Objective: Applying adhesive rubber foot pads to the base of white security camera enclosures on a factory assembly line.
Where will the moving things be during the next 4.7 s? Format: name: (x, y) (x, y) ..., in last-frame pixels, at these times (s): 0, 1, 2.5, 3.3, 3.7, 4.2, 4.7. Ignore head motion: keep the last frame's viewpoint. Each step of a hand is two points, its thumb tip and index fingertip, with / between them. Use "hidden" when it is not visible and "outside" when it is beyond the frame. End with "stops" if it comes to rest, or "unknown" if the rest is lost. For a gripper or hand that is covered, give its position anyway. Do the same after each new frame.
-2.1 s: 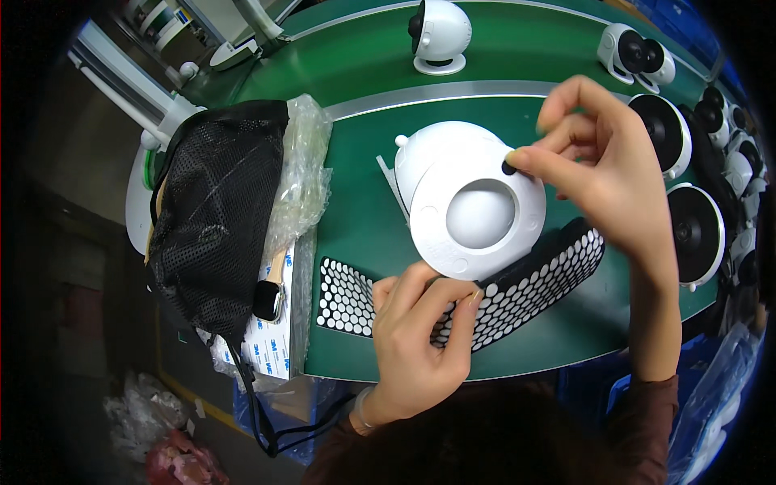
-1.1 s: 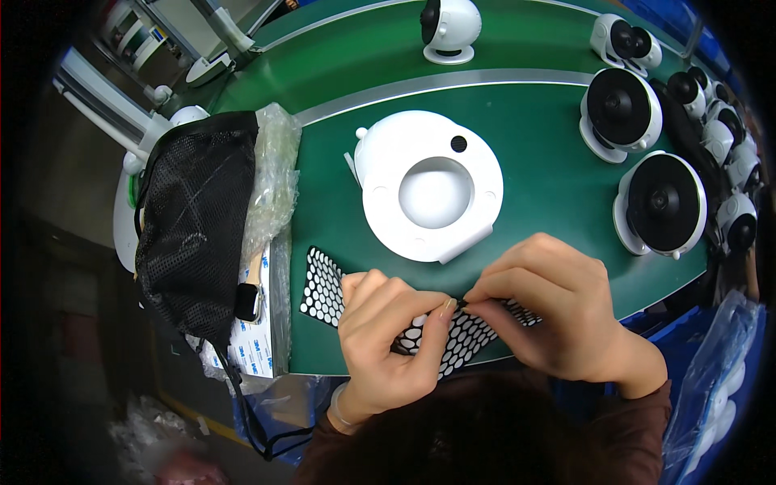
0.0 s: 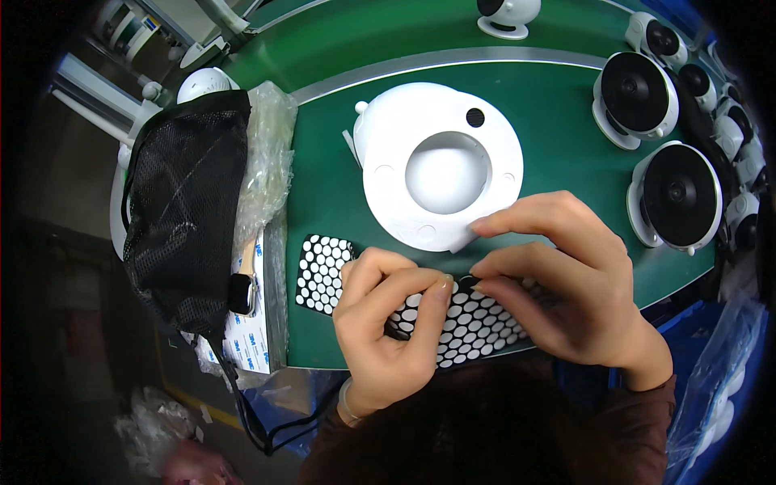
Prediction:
sheet of adhesive foot pads: (455, 318) (450, 304) (445, 339) (444, 338) (440, 330) (431, 309) (417, 301)
round black rubber foot pad: (468, 283) hidden (508, 185) stops
round black rubber foot pad: hidden hidden hidden (463, 296) (458, 287) (437, 239) (433, 245)
left hand: (437, 287)/(436, 278) (427, 283)/(424, 272) (441, 317)/(447, 309) (438, 305)/(443, 299) (433, 292)/(436, 290) (437, 281)/(433, 272) (430, 273)/(425, 266)
right hand: (500, 288)/(501, 272) (521, 268)/(524, 251) (499, 312)/(495, 302) (495, 304)/(491, 290) (485, 288)/(488, 278) (474, 235)/(464, 225) (469, 233)/(460, 226)

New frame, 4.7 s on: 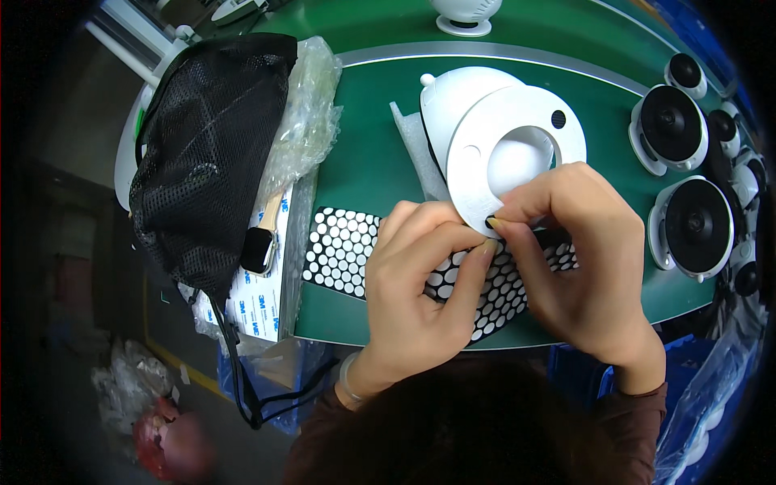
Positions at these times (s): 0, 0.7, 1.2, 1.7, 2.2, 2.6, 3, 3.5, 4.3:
white round camera enclosure: (504, 148) (506, 152) (506, 152) (506, 152) (506, 152) (505, 142) (501, 139) (503, 139) (549, 61)
sheet of adhesive foot pads: (461, 279) (490, 327) (495, 327) (488, 312) (489, 307) (485, 273) (484, 273) (485, 272) (456, 298)
round black rubber foot pad: (568, 180) (568, 180) (568, 180) (568, 180) (568, 180) (568, 180) (568, 180) (568, 180) (603, 70)
round black rubber foot pad: (491, 223) (488, 213) (488, 213) (488, 213) (488, 213) hidden hidden hidden (521, 43)
round black rubber foot pad: hidden hidden (517, 286) (513, 265) (496, 200) (477, 143) (477, 153) (478, 151) hidden
left hand: (478, 253)/(477, 244) (474, 302)/(492, 291) (482, 285)/(488, 286) (485, 265)/(483, 265) (473, 253)/(472, 256) (484, 225)/(484, 221) (489, 225)/(490, 221) (491, 225)/(492, 220) (418, 280)/(422, 279)
right hand: (526, 218)/(523, 208) (547, 297)/(550, 287) (540, 295)/(546, 275) (540, 278)/(548, 258) (538, 265)/(547, 253) (516, 138)/(517, 127) (515, 141)/(516, 133) (515, 142)/(513, 135) outside

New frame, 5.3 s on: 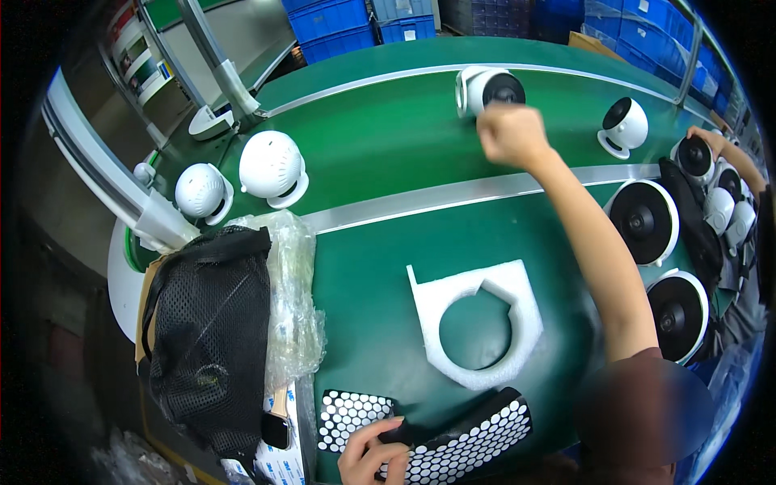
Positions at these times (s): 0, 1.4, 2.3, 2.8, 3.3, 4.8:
white round camera enclosure: (491, 92) (648, 122) stops
white round camera enclosure: (272, 167) (272, 167) (502, 74) (505, 361) (502, 378) (502, 378)
sheet of adhesive foot pads: (430, 449) (432, 452) (434, 460) (459, 444) (463, 483) (475, 469)
left hand: (407, 455)/(409, 449) (400, 457)/(401, 452) (417, 451)/(417, 448) (482, 422)/(482, 420) (468, 465)/(471, 464) (483, 443)/(484, 447)
right hand: (501, 122)/(496, 111) (468, 111)/(468, 71) (515, 30)/(504, 59) (493, 275)/(466, 248) (518, 464)/(522, 456) (512, 443)/(518, 443)

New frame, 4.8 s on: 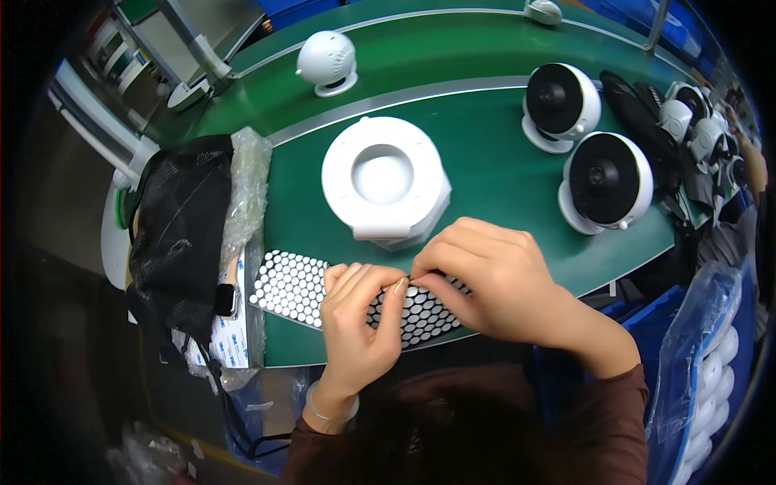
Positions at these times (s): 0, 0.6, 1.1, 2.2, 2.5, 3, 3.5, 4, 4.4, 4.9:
white round camera enclosure: (383, 179) (397, 173) (399, 172) (388, 173) (388, 173) (388, 173) (388, 173) (402, 177) stops
sheet of adhesive foot pads: (394, 310) (374, 281) (358, 281) (395, 302) (398, 305) (390, 301) (399, 302) (393, 282) (388, 280) (388, 308)
round black rubber foot pad: hidden hidden hidden hidden hidden (429, 273) (442, 236) (454, 201) (450, 201) (448, 204)
left hand: (400, 281)/(401, 286) (409, 255)/(409, 246) (418, 257)/(419, 247) (404, 280)/(406, 278) (407, 283)/(409, 284) (414, 278)/(414, 279) (398, 276)/(398, 276) (411, 258)/(410, 254) (416, 255)/(416, 253) (385, 298)/(384, 285)
right hand: (428, 279)/(429, 271) (400, 201)/(402, 191) (391, 203)/(396, 196) (443, 280)/(438, 265) (437, 284)/(438, 272) (446, 276)/(448, 267) (447, 275)/(443, 266) (463, 194)/(465, 190) (457, 194)/(461, 192) (495, 251)/(476, 222)

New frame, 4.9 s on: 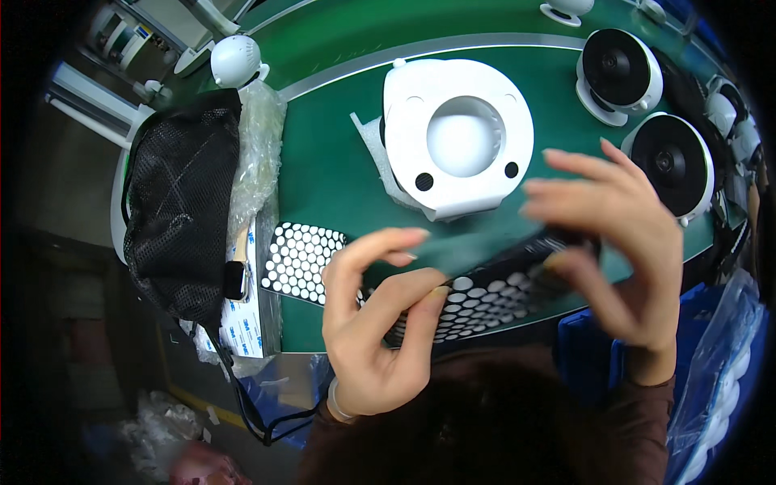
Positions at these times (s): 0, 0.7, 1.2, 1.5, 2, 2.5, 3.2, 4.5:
sheet of adhesive foot pads: (434, 303) (444, 309) (440, 308) (437, 305) (434, 303) (426, 265) (424, 267) (435, 298)
round black rubber foot pad: hidden (480, 271) (478, 271) (478, 267) (474, 265) (518, 114) (508, 113) (507, 109)
left hand: (430, 289)/(430, 275) (459, 281)/(465, 273) (453, 280)/(460, 275) (454, 276)/(457, 272) (452, 275)/(455, 274) (454, 242)/(452, 234) (450, 250)/(449, 242) (462, 265)/(463, 264)
right hand: (567, 243)/(551, 206) (512, 274)/(505, 270) (507, 270)/(504, 267) (505, 273)/(503, 269) (504, 263)/(503, 260) (528, 108)/(525, 110) (529, 103)/(537, 81) (509, 263)/(511, 253)

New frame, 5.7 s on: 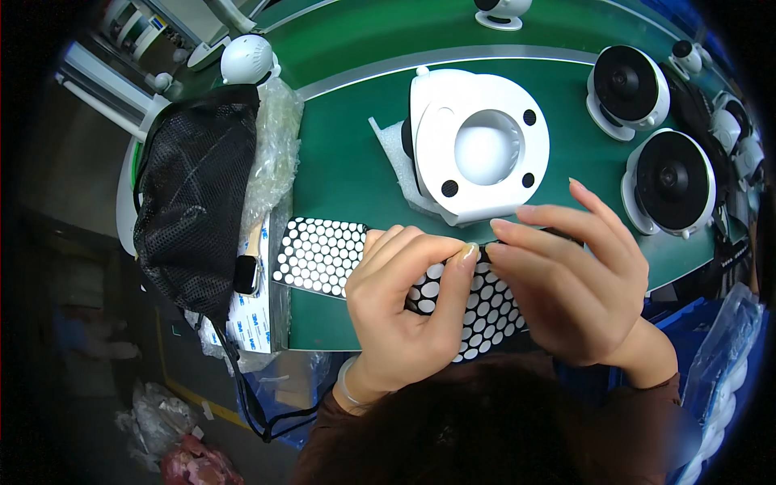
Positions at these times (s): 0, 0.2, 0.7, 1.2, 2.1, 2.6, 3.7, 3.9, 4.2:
white round camera enclosure: (478, 145) (478, 145) (478, 145) (475, 140) (477, 141) (472, 12) outside stops
white round camera enclosure: (249, 61) (249, 61) (249, 61) (249, 61) (249, 61) (249, 61) outside outside outside
sheet of adhesive foot pads: (434, 293) (436, 291) (437, 281) (431, 266) (428, 265) (395, 276) (395, 284) (392, 279) (381, 277)
round black rubber foot pad: (484, 252) (488, 251) (473, 187) (454, 123) (451, 130) hidden hidden hidden hidden
left hand: (464, 252)/(461, 255) (466, 253)/(463, 256) (459, 248)/(456, 244) (472, 227)/(468, 224) (464, 228)/(458, 223) (391, 276)/(390, 267) (407, 298)/(403, 289) (413, 288)/(411, 280) (377, 259)/(374, 256)
right hand: (516, 264)/(505, 251) (516, 256)/(514, 246) (526, 238)/(529, 228) (484, 109)/(490, 101) (441, 128)/(445, 120) (457, 1)/outside (391, 31)/outside (399, 28)/outside (385, 25)/outside

